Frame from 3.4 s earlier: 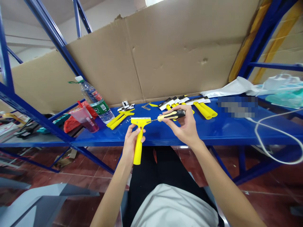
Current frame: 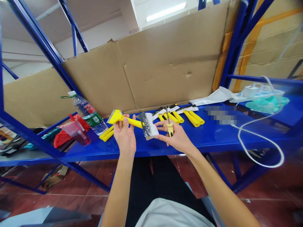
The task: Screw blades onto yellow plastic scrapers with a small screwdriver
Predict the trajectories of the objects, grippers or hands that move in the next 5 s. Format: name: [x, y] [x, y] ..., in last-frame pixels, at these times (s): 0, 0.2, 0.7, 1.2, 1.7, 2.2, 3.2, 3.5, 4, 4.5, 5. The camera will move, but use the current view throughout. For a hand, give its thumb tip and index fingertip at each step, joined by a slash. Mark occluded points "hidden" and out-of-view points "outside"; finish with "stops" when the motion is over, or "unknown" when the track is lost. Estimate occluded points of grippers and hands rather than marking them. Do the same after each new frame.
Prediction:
yellow plastic scraper: [129, 120] [129, 119] [134, 116] [150, 114] [153, 119] [156, 119] [149, 135] [155, 127] [157, 124] [161, 119] [156, 123]
black and yellow screwdriver: [170, 128] [172, 126] [172, 126] [169, 128] [168, 131] [170, 130] [165, 136] [167, 133] [169, 133] [170, 127] [166, 126]
black and white cardboard sleeve: [148, 125] [150, 125] [154, 126] [154, 128] [153, 130] [153, 125] [140, 112] [147, 116] [151, 116] [160, 105] [152, 109]
left hand: [128, 118]/[123, 118] [129, 116]/[124, 115] [135, 116]/[131, 111] [151, 111]/[151, 105] [156, 118]/[157, 111] [146, 120]/[146, 107] [138, 115]/[146, 117] [133, 118]/[147, 117] [155, 127]/[149, 116] [159, 111]/[155, 105] [151, 115]/[147, 104]
right hand: [154, 137]/[157, 125] [157, 127]/[163, 127] [158, 135]/[169, 127] [153, 135]/[159, 127] [151, 134]/[160, 130] [153, 132]/[167, 130] [151, 141]/[162, 137] [152, 134]/[159, 131] [154, 134]/[163, 133] [157, 128]/[168, 129] [155, 127]/[165, 129]

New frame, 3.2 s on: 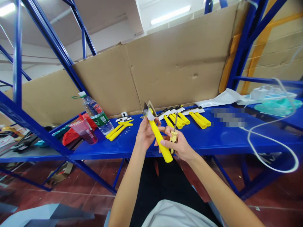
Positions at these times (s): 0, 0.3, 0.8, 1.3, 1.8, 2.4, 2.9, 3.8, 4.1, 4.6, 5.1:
yellow plastic scraper: [158, 135] [164, 127] [166, 123] [164, 109] [157, 114] [165, 117] [158, 113] [163, 118] [163, 121] stops
black and yellow screwdriver: [174, 136] [175, 133] [176, 134] [178, 128] [173, 126] [177, 129] [162, 126] [162, 121] [162, 119] [165, 111] [164, 116]
black and white cardboard sleeve: [150, 112] [156, 116] [160, 116] [167, 104] [157, 107] [163, 111] [155, 112] [156, 114] [153, 116] stops
yellow plastic scraper: [119, 131] [119, 131] [119, 131] [119, 131] [119, 131] [119, 131] [119, 131] [122, 129] [123, 127] [137, 115] [154, 121]
left hand: [147, 115]/[153, 117] [141, 118]/[154, 117] [164, 127]/[157, 116] [167, 112]/[163, 106] [158, 116]/[153, 104] [165, 123]/[163, 117] [155, 115]/[151, 113] [122, 131]/[121, 129] [124, 128]/[123, 127] [138, 117]/[136, 114] [153, 120]/[156, 122]
right hand: [161, 141]/[170, 138] [159, 134]/[167, 131] [162, 134]/[170, 133] [164, 128]/[176, 130] [162, 128]/[171, 130] [165, 131]/[175, 130] [163, 127]/[157, 117] [160, 119]/[161, 119] [161, 118]/[162, 118] [158, 108]/[161, 113] [154, 112]/[155, 113]

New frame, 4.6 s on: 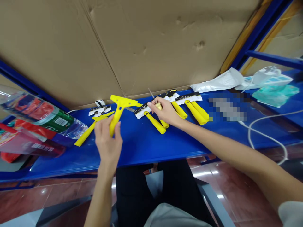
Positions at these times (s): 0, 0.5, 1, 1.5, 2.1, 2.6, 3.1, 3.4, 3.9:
black and yellow screwdriver: [158, 106] [158, 118] [162, 110] [161, 111] [160, 113] [159, 113] [159, 112] [161, 111] [169, 104]
yellow plastic scraper: [117, 115] [144, 125] [149, 117] [149, 117] [152, 119] [153, 120] [154, 121] [154, 121] [158, 112]
thin metal blade: [129, 104] [129, 104] [129, 104] [130, 104] [126, 83] [147, 96] [149, 100] [150, 101] [156, 91]
left hand: [119, 122]/[115, 116] [143, 127]/[147, 126] [114, 112]/[114, 111] [130, 106]/[128, 106] [123, 89]/[122, 91] [142, 99]/[139, 101] [145, 102]/[143, 103] [146, 103]/[143, 103] [129, 92]/[140, 97]
right hand: [148, 104]/[152, 108] [143, 114]/[145, 111] [147, 106]/[152, 106] [147, 105]/[153, 106] [147, 105]/[151, 107] [147, 106]/[150, 109] [148, 104]/[151, 109] [149, 102]/[154, 109] [159, 93]/[162, 101]

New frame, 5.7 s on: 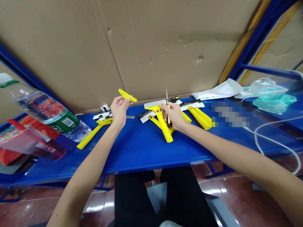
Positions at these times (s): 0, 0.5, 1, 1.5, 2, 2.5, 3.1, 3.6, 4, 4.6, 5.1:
black and yellow screwdriver: [168, 112] [167, 111] [166, 115] [165, 114] [164, 117] [167, 110] [164, 115] [161, 114] stops
yellow plastic scraper: [162, 122] [162, 123] [161, 126] [159, 123] [159, 124] [160, 116] [159, 121] [160, 125] [160, 127] stops
small yellow clamp plate: [127, 96] [141, 99] [152, 107] [152, 108] [151, 108] [159, 101] [155, 105] [155, 109] stops
left hand: [130, 97]/[125, 97] [137, 99]/[133, 102] [149, 106]/[145, 109] [149, 107]/[148, 108] [150, 107]/[147, 107] [138, 99]/[145, 100] [142, 101]/[147, 100] [149, 105]/[149, 106] stops
right hand: [157, 103]/[162, 110] [157, 104]/[161, 110] [154, 107]/[158, 113] [154, 105]/[157, 113] [152, 106]/[155, 115] [159, 100]/[157, 110] [155, 104]/[154, 115] [150, 111]/[154, 119] [150, 113]/[153, 119] [151, 115]/[153, 117] [148, 112]/[152, 118]

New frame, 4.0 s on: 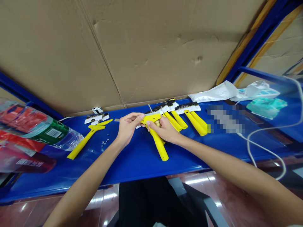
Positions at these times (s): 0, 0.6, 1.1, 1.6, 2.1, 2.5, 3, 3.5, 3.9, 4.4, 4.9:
black and yellow screwdriver: [157, 125] [157, 125] [156, 125] [168, 120] [169, 119] [167, 119] [162, 122] [157, 117] [151, 116] [157, 128] [154, 132]
yellow plastic scraper: [156, 137] [156, 138] [155, 138] [160, 128] [160, 127] [159, 128] [157, 131] [156, 129] [154, 130] [153, 135] [151, 137]
thin metal blade: [151, 113] [151, 113] [150, 113] [163, 103] [163, 103] [160, 105] [156, 109] [147, 105] [141, 108] [145, 112] [143, 116]
small yellow clamp plate: [151, 119] [151, 118] [150, 118] [162, 109] [163, 108] [159, 109] [155, 113] [148, 110] [142, 112] [145, 117] [143, 120]
left hand: [145, 116]/[144, 115] [145, 117]/[144, 114] [144, 116]/[143, 113] [134, 108]/[138, 110] [137, 110]/[139, 114] [129, 125]/[128, 121] [96, 157]/[96, 148] [99, 158]/[100, 148] [94, 153]/[96, 152] [97, 151]/[98, 151] [97, 152]/[97, 150]
right hand: [145, 123]/[149, 128] [147, 125]/[148, 126] [144, 123]/[148, 127] [159, 111]/[157, 120] [160, 110]/[157, 120] [156, 112]/[155, 121] [153, 116]/[152, 121] [145, 115]/[150, 118] [141, 114]/[145, 121] [142, 122]/[145, 126] [141, 124]/[144, 128]

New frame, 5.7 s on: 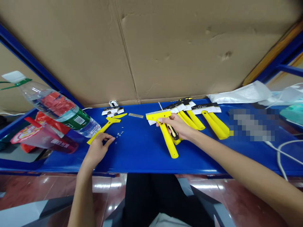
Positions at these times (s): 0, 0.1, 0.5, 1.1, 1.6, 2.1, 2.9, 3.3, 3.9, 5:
black and yellow screwdriver: [170, 129] [170, 129] [171, 129] [172, 131] [171, 128] [172, 128] [171, 130] [170, 130] [170, 136] [169, 137]
yellow plastic scraper: [167, 134] [166, 134] [166, 134] [166, 135] [164, 132] [164, 131] [164, 134] [163, 136] [162, 143] [162, 143]
tiny silver screw: [115, 138] [114, 135] [147, 115] [152, 118] [154, 114] [157, 113] hidden hidden hidden hidden
tiny silver screw: hidden hidden hidden hidden hidden [120, 135] [164, 115] [163, 115] [162, 119] [160, 118]
left hand: [115, 136]/[113, 139] [114, 133]/[112, 136] [148, 116]/[148, 115] [154, 119]/[152, 117] [135, 108]/[136, 107] [119, 137]/[117, 136] [164, 114]/[164, 115] [164, 115]/[163, 116] [165, 121]/[158, 118] [162, 117]/[156, 115]
right hand: [157, 121]/[158, 124] [156, 121]/[157, 124] [157, 120]/[158, 123] [156, 121]/[155, 122] [158, 118]/[159, 121] [159, 117]/[159, 118] [158, 116]/[159, 122] [156, 121]/[157, 126] [153, 126]/[155, 131] [153, 124]/[155, 130]

